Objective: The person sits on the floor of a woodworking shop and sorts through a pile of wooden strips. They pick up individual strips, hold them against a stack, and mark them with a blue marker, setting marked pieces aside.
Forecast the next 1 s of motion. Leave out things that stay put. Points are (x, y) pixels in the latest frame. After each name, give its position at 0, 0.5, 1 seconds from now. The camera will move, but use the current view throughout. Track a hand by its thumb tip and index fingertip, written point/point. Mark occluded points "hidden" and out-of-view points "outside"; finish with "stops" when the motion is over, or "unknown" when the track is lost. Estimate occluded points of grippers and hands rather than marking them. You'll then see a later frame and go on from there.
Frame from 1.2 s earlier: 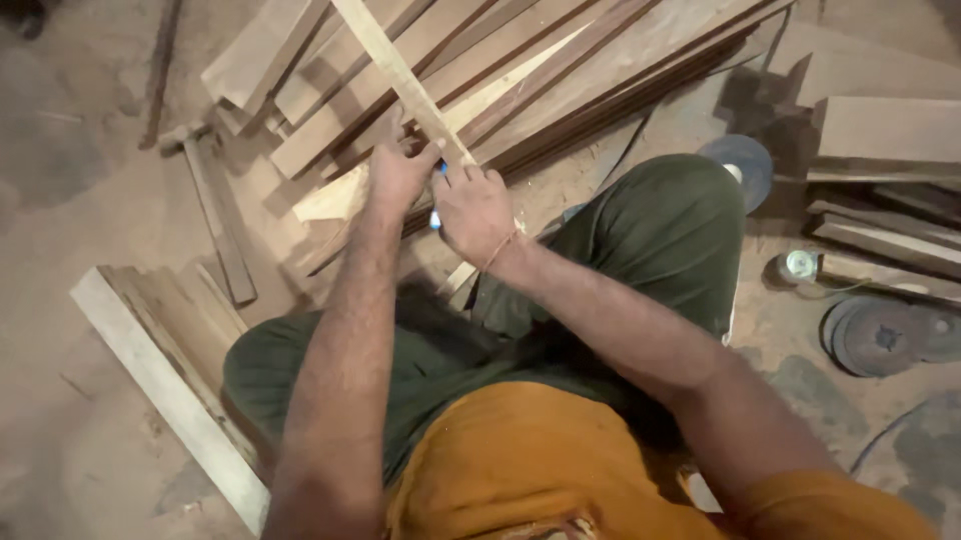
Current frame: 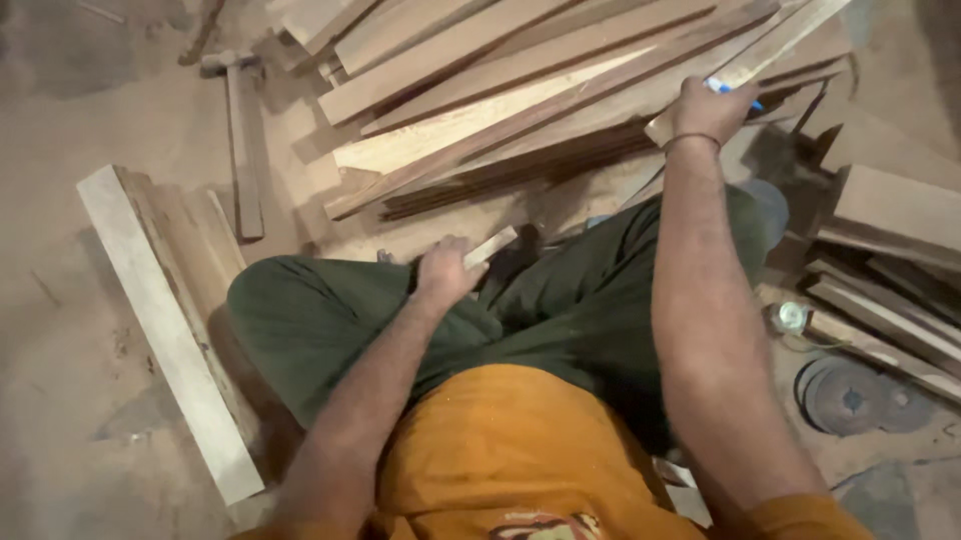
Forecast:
short pale wooden block: (485, 251) (488, 234) (434, 100)
blue and white marker: (736, 96) (731, 106) (698, 90)
left hand: (488, 265)/(472, 246) (488, 252)/(481, 236) (448, 118)/(444, 105)
right hand: (695, 58)/(752, 59) (692, 71)/(762, 78) (683, 56)/(690, 46)

